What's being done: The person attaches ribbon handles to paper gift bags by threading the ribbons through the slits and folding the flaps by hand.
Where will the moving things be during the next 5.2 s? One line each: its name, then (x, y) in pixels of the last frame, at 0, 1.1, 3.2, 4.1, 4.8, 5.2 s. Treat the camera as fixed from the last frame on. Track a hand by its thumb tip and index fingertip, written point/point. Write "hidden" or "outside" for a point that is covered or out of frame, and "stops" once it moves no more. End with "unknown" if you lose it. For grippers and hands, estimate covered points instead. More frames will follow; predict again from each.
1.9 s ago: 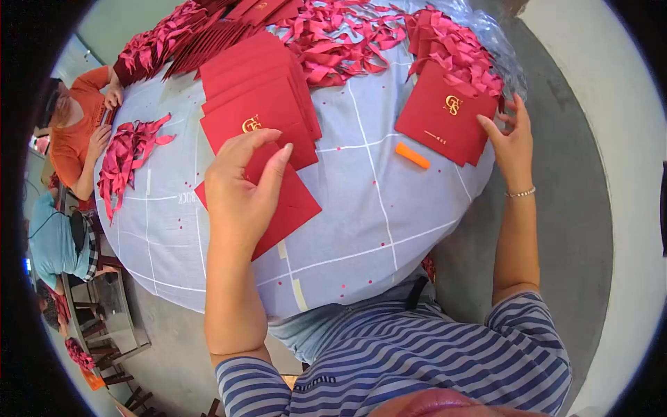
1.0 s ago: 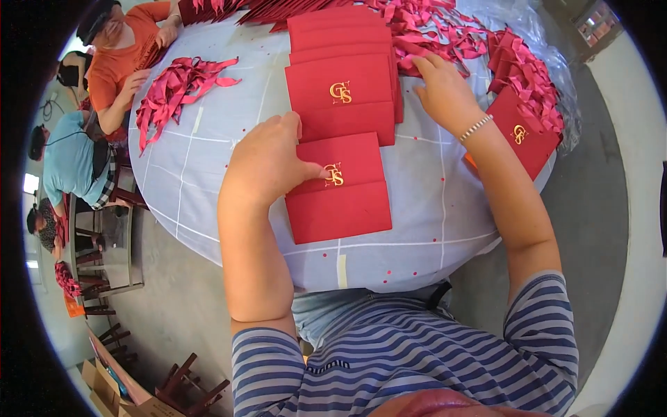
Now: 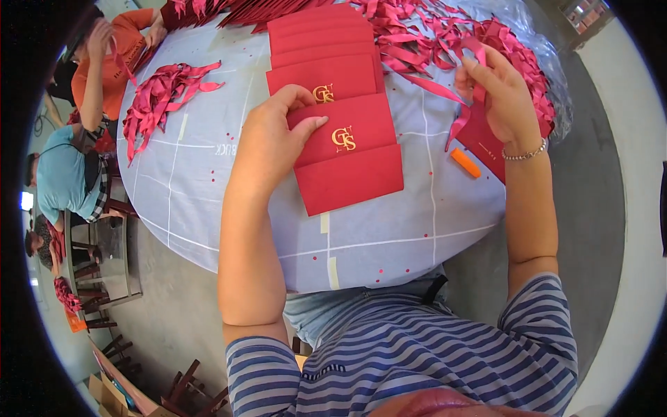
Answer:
red paper gift bag with gold logo: (346, 153) (338, 153) (358, 162) (359, 162) (360, 165) (365, 162)
pink satin ribbon: (464, 96) (446, 103) (432, 100) stops
left hand: (319, 120)/(307, 105) (326, 125)/(319, 99) (335, 146)/(336, 120) stops
right hand: (466, 59)/(459, 54) (356, 104)/(346, 93) (359, 126)/(354, 119) (357, 125)/(349, 123) (358, 141)/(349, 131) (358, 129)/(358, 125)

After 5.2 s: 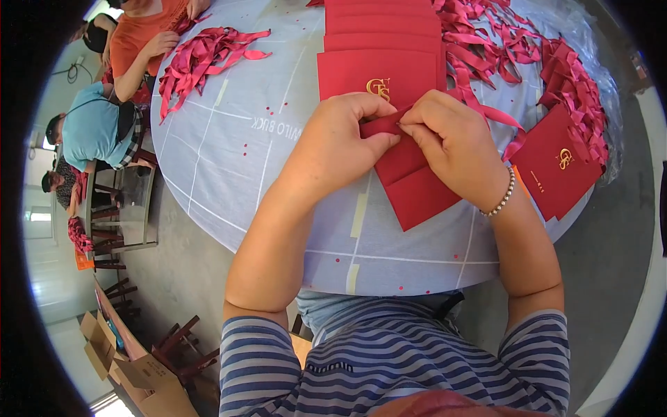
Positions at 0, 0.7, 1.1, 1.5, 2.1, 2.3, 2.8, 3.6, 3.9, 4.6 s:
red paper gift bag with gold logo: (415, 172) (413, 173) (412, 174) (419, 173) (420, 190) (419, 179) (434, 172) (452, 187) (461, 198) (437, 180)
pink satin ribbon: (500, 117) (498, 116) (500, 117) (500, 117) (503, 117) (504, 118) (517, 124) (453, 166) stops
left hand: (386, 140)/(391, 118) (384, 142)/(393, 122) (389, 142)/(395, 122) (393, 140)/(400, 120) (395, 143)/(405, 130) (391, 138)/(398, 125) (400, 150)/(410, 125) (423, 166)/(437, 153) (424, 179)/(445, 168) (395, 158)/(402, 131)
right hand: (411, 130)/(412, 126) (410, 144)/(410, 137) (409, 142)/(406, 133) (414, 129)/(418, 127) (408, 152)/(407, 144) (415, 137)/(415, 130) (428, 130)/(437, 117) (438, 142)/(442, 147) (440, 155)/(443, 152) (471, 56)/(468, 58)

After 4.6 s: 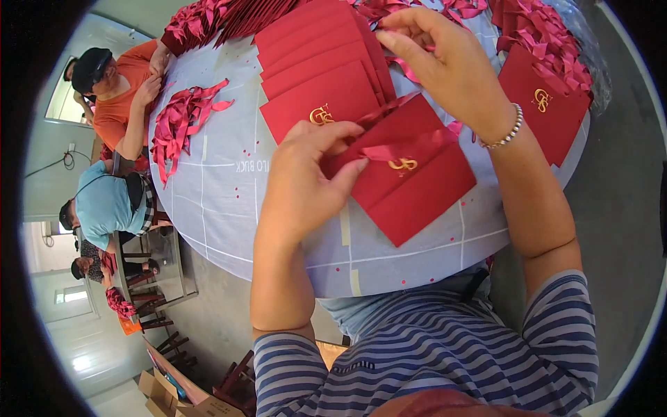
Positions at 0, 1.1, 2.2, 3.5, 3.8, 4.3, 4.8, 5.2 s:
red paper gift bag with gold logo: (404, 170) (376, 177) (388, 164) (380, 179) (378, 186) (389, 185) (393, 189) (385, 184)
pink satin ribbon: (412, 148) (395, 100) (414, 150) (368, 174) (368, 181) (377, 176) (387, 170) (394, 166)
left hand: (357, 163)/(354, 135) (336, 147)/(337, 135) (364, 132)/(356, 127) (349, 139)/(351, 122) (347, 134)/(349, 128) (356, 134)/(359, 123) (357, 140)/(360, 128) (350, 147)/(351, 108)
right hand: (386, 39)/(389, 41) (423, 71)/(420, 67) (408, 96)/(404, 107) (368, 127)/(370, 120) (372, 137)/(370, 131) (374, 132)/(378, 126) (381, 142)/(379, 136) (376, 131)/(366, 100)

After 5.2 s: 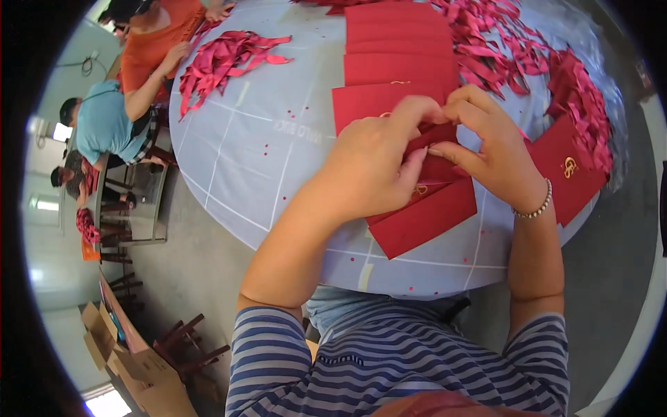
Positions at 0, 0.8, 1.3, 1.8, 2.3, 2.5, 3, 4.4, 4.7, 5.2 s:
red paper gift bag with gold logo: (422, 196) (427, 217) (428, 222) (449, 201) (415, 178) (419, 180) (413, 189) (425, 191) (429, 196) (429, 178)
pink satin ribbon: (429, 182) (452, 220) (457, 157) (433, 99) (442, 112) stops
pink satin ribbon: hidden hidden hidden hidden (486, 78) (479, 101) (491, 82) (464, 139) (471, 142) (472, 130)
left hand: (414, 152)/(433, 118) (431, 192)/(433, 179) (442, 187)/(426, 191) (402, 163)/(402, 142) (346, 90)/(347, 80) (398, 154)/(401, 125) (399, 159)/(388, 135) (421, 169)/(423, 143) (424, 167)/(437, 139) (400, 150)/(397, 132)
right hand: (441, 146)/(445, 117) (449, 173)/(453, 179) (496, 78)/(478, 90) (489, 117)/(496, 105) (503, 95)/(510, 89) (500, 110)/(505, 102) (509, 83)/(511, 84) (446, 147)/(455, 138) (452, 152)/(462, 144) (467, 117)/(453, 91)

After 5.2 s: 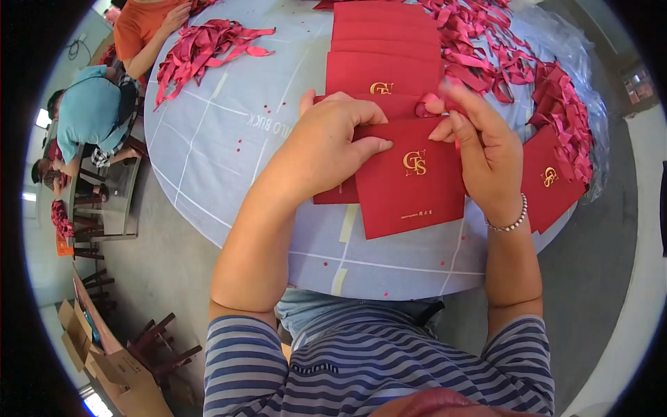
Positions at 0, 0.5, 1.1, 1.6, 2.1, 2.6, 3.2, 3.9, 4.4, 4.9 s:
red paper gift bag with gold logo: (409, 177) (404, 187) (400, 186) (406, 192) (410, 182) (421, 186) (459, 239) (436, 221) (433, 228) (423, 212)
pink satin ribbon: (427, 105) (427, 105) (427, 105) (427, 105) (427, 105) (427, 105) hidden hidden (466, 165) (451, 156)
pink satin ribbon: (456, 130) (427, 153) (422, 153) (425, 157) (434, 152) (431, 149) (438, 174) (445, 206) (433, 205) (418, 193)
left hand: (379, 147)/(377, 129) (371, 165)/(381, 132) (372, 162)/(381, 132) (381, 162)/(392, 139) (386, 155)/(395, 134) (397, 161)/(404, 135) (443, 222)/(444, 213) (416, 190)/(424, 184) (399, 203)/(419, 180) (410, 160)/(409, 141)
right hand: (452, 117)/(440, 90) (418, 152)/(404, 135) (408, 156)/(403, 145) (409, 155)/(406, 146) (414, 155)/(421, 141) (410, 153)/(417, 136) (458, 190)/(466, 191) (432, 166)/(432, 166) (445, 104)/(435, 106) (465, 156)/(477, 159)

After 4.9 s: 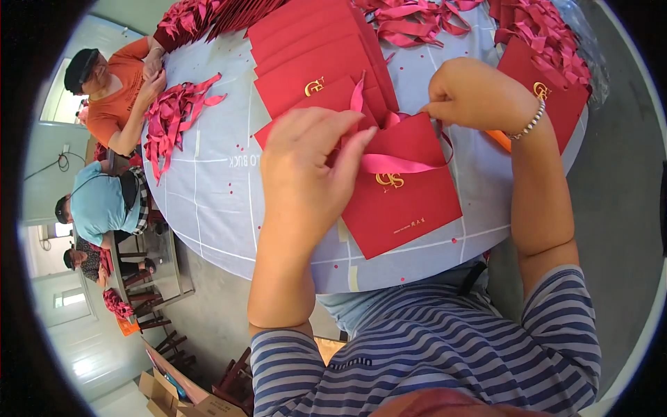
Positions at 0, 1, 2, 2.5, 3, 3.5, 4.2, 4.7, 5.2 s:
red paper gift bag with gold logo: (396, 188) (383, 175) (373, 176) (373, 177) (376, 181) (391, 199) (401, 243) (383, 227) (404, 222)
pink satin ribbon: (401, 165) (376, 124) (361, 152) (367, 154) hidden hidden (424, 219) (408, 211) (383, 209)
left hand: (364, 141)/(354, 123) (344, 122)/(351, 127) (341, 131)/(342, 125) (348, 136)/(344, 129) (359, 130)/(349, 123) (392, 155)/(390, 144) (391, 214)/(387, 205) (367, 188)/(370, 181) (371, 199)/(374, 191)
right hand: (433, 108)/(449, 105) (433, 59)/(403, 39) (376, 120)/(374, 113) (372, 119)/(370, 112) (381, 122)/(375, 113) (414, 134)/(408, 117) (417, 188)/(413, 182) (383, 106)/(375, 109) (362, 157)/(341, 167)

